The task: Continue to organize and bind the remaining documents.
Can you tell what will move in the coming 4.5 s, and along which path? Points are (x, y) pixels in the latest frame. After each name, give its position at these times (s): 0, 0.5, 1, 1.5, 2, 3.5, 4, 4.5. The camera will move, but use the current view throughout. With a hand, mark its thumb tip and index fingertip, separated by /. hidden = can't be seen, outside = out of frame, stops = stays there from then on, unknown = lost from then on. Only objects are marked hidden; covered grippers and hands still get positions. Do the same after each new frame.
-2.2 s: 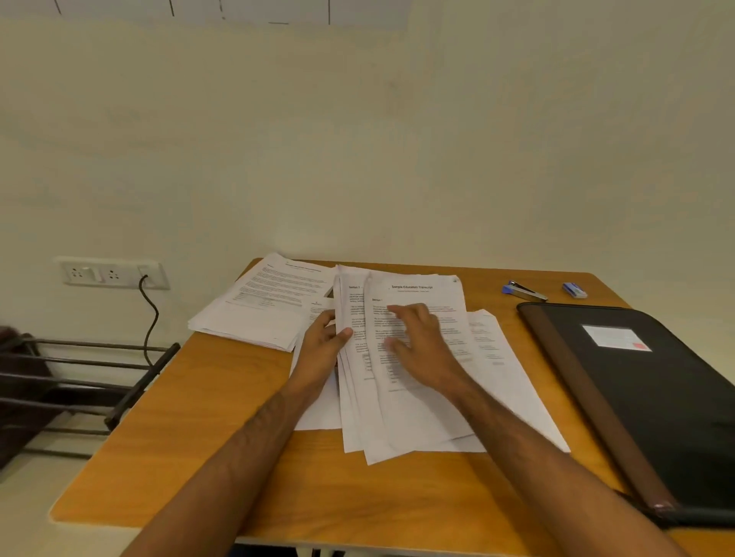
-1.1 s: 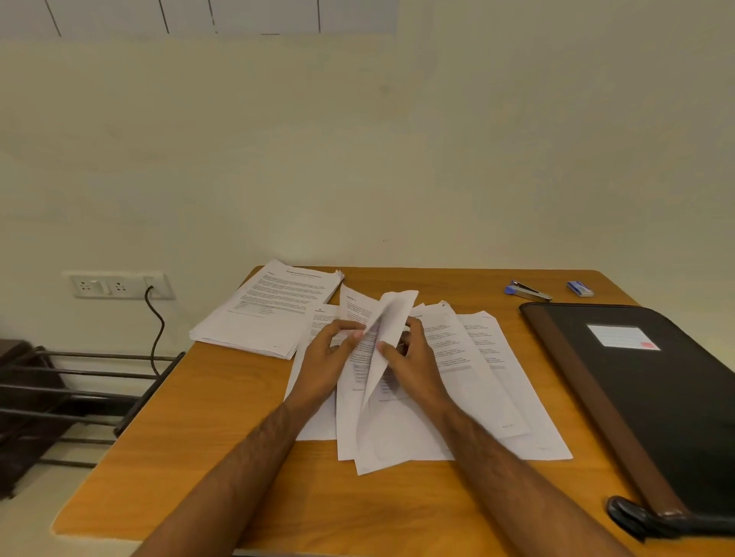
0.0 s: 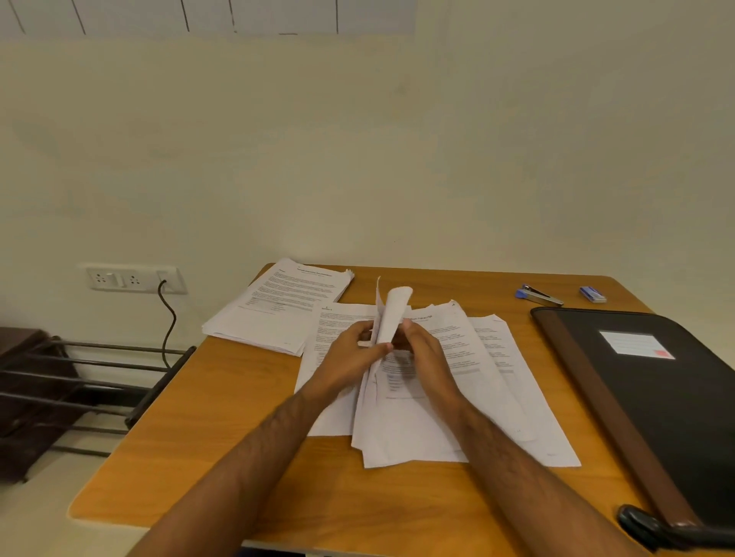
stack of printed transcript pages: (404, 381) (405, 354) (516, 276) (560, 288) (505, 289) (439, 279) (438, 280) (384, 309)
loose printed sheet: (524, 390) (524, 390) (524, 390) (475, 378) (426, 332) hidden hidden hidden
left hand: (394, 340)/(379, 320) (361, 340)/(361, 306) (407, 297)/(410, 297) (429, 354)/(409, 317) (387, 292)/(386, 286) (396, 266)/(383, 244) (391, 261)/(391, 249) (334, 288)/(340, 276)
right hand: (405, 320)/(387, 322) (440, 310)/(470, 295) (533, 299)/(529, 289) (559, 311)/(555, 306) (535, 303)/(531, 290) (468, 277)/(480, 251) (470, 274)/(472, 261) (414, 294)/(411, 288)

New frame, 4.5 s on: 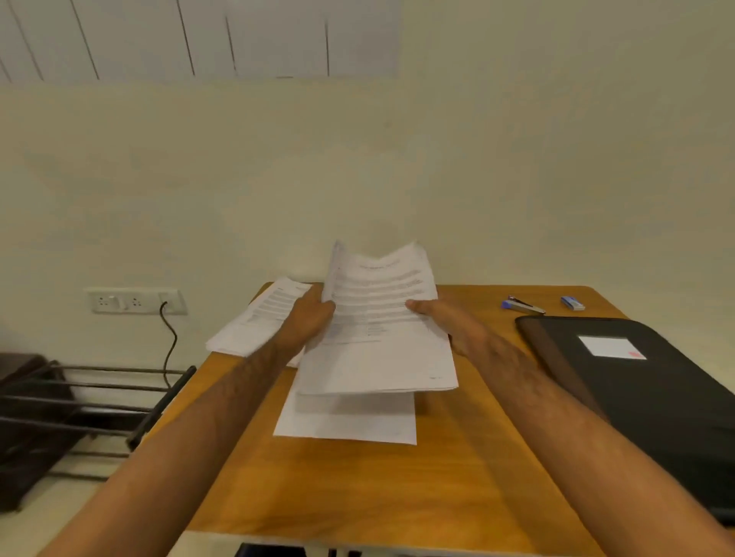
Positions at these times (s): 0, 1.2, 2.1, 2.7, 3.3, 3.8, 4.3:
stack of printed transcript pages: (377, 322) (377, 326) (403, 300) (403, 303) (401, 304) (399, 306) (403, 276)
left hand: (331, 303)/(336, 292) (339, 311)/(333, 298) (361, 222)/(350, 188) (376, 215)/(372, 216) (361, 235)/(351, 232) (356, 239)/(354, 240) (366, 212)/(375, 193)
right hand: (404, 306)/(401, 301) (407, 307)/(414, 300) (446, 241)/(465, 212) (465, 224)/(456, 224) (456, 230)/(450, 224) (454, 230)/(450, 231) (445, 203)/(432, 201)

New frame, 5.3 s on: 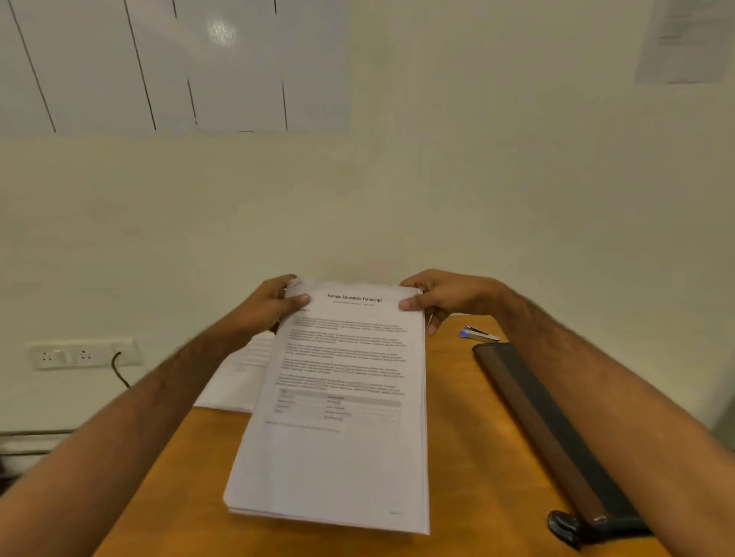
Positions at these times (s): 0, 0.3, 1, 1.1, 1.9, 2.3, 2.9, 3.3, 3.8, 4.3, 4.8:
stack of printed transcript pages: (341, 390) (343, 428) (357, 441) (357, 443) (370, 415) (364, 349) (365, 348) (365, 347) (330, 385) (343, 457) (343, 469)
left hand: (310, 295)/(307, 298) (308, 348)/(320, 328) (308, 370)/(314, 353) (308, 370)/(315, 355) (342, 326)/(338, 333) (289, 311)/(290, 316) (295, 319)/(299, 317) (287, 317)/(298, 322) (304, 290)/(298, 305) (380, 362)/(374, 373) (378, 374)/(373, 385)
right hand: (400, 306)/(393, 309) (391, 351)/(386, 353) (395, 351)/(388, 354) (396, 352)/(388, 356) (397, 343)/(381, 360) (411, 332)/(409, 321) (409, 337)/(412, 323) (422, 325)/(418, 326) (421, 347)/(404, 356) (374, 352)/(386, 360) (392, 379)/(394, 383)

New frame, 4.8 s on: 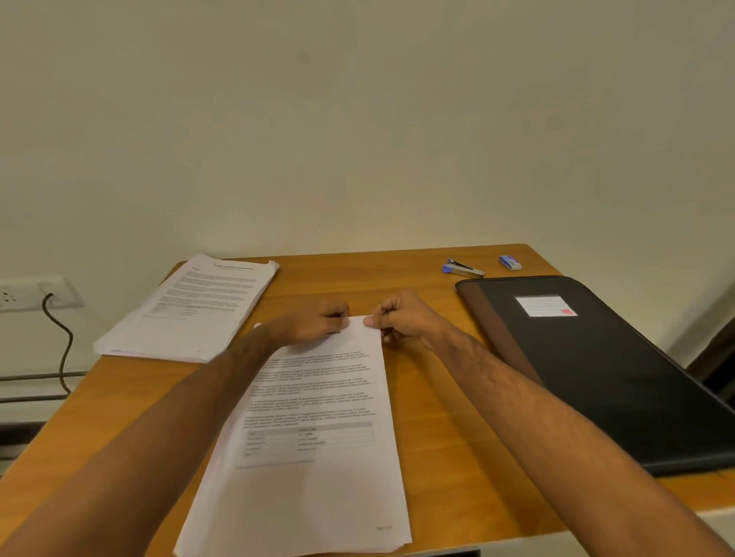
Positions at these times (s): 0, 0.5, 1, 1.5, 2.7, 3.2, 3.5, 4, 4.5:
stack of printed transcript pages: (310, 420) (317, 426) (317, 424) (320, 428) (324, 431) (321, 433) (322, 429) (328, 395) (344, 374)
small blue and silver stapler: (462, 269) (462, 269) (452, 265) (402, 276) (373, 331) (374, 334) (376, 332) (433, 253) (455, 264)
left hand: (349, 318)/(343, 330) (348, 325)/(355, 334) (345, 326)/(352, 330) (344, 327)/(352, 331) (345, 325)/(351, 326) (346, 326)/(352, 325) (345, 326)/(350, 326) (346, 303)/(354, 311) (355, 289)/(361, 295)
right hand: (366, 323)/(369, 327) (369, 324)/(370, 323) (455, 274)/(455, 266) (401, 267)/(397, 269) (352, 323)/(367, 336) (359, 334)/(370, 334) (367, 319)/(376, 326) (437, 265)/(437, 256) (456, 266)/(460, 259)

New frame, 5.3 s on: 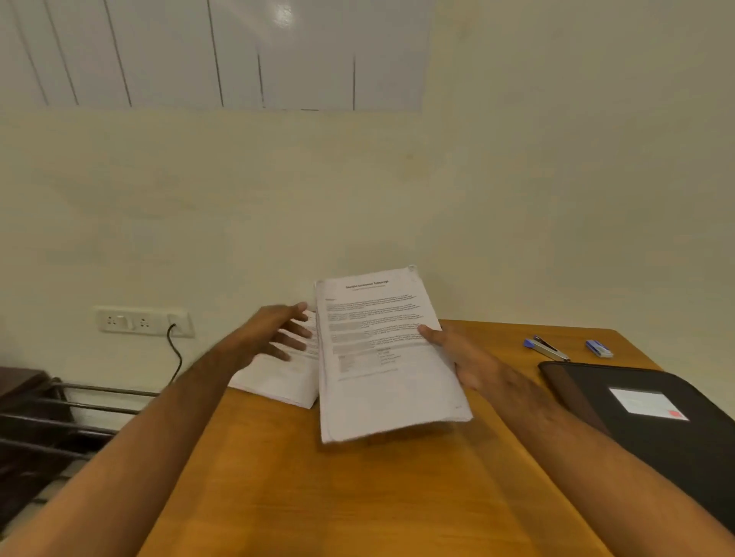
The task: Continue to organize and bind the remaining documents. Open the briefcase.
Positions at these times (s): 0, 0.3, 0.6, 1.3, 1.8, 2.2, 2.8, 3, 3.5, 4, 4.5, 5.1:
stack of printed transcript pages: (382, 350) (324, 335) (300, 342) (310, 376) (294, 377) (296, 370) stops
black and brown zippered briefcase: (680, 455) (680, 455) (680, 455) (680, 455) (680, 455) (680, 455) (680, 455) (710, 480) (672, 476) (510, 442) (513, 456) (518, 468)
left hand: (307, 304)/(307, 321) (296, 331)/(293, 321) (255, 333)/(254, 326) (256, 363)/(248, 371) (253, 371)/(254, 357) (291, 363)/(284, 347) (561, 433)/(549, 415) (595, 436)/(579, 411) (572, 435)/(552, 411) (441, 424)/(432, 392) (408, 497)/(424, 505) (407, 542)/(419, 542)
right hand: (416, 331)/(406, 331) (357, 323)/(350, 324) (336, 336)/(331, 330) (337, 368)/(345, 360) (332, 388)/(335, 370) (366, 376)/(382, 355) (646, 429)/(667, 411) (712, 450)/outside (673, 454)/(714, 448) (521, 425)/(564, 419) (452, 476)/(458, 442) (452, 538)/(438, 469)

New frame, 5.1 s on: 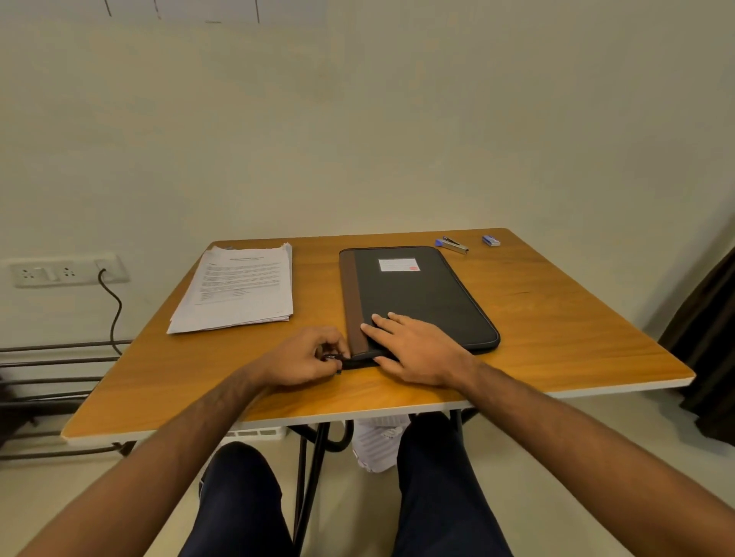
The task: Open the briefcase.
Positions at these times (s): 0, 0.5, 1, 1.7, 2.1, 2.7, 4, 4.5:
black and brown zippered briefcase: (411, 296) (399, 317) (395, 307) (422, 302) (442, 300) (428, 307) (439, 304) (450, 303)
left hand: (341, 363)/(349, 361) (357, 308)/(338, 297) (375, 270)/(354, 275) (464, 232)/(431, 252) (496, 284)/(482, 274) (536, 310)/(514, 289) (545, 309)/(521, 292) (528, 324)/(515, 290)
right hand: (373, 356)/(362, 320) (387, 322)/(386, 309) (450, 286)/(457, 289) (512, 260)/(502, 263) (514, 285)/(513, 283) (554, 308)/(552, 299) (526, 373)/(534, 376) (572, 305)/(572, 306)

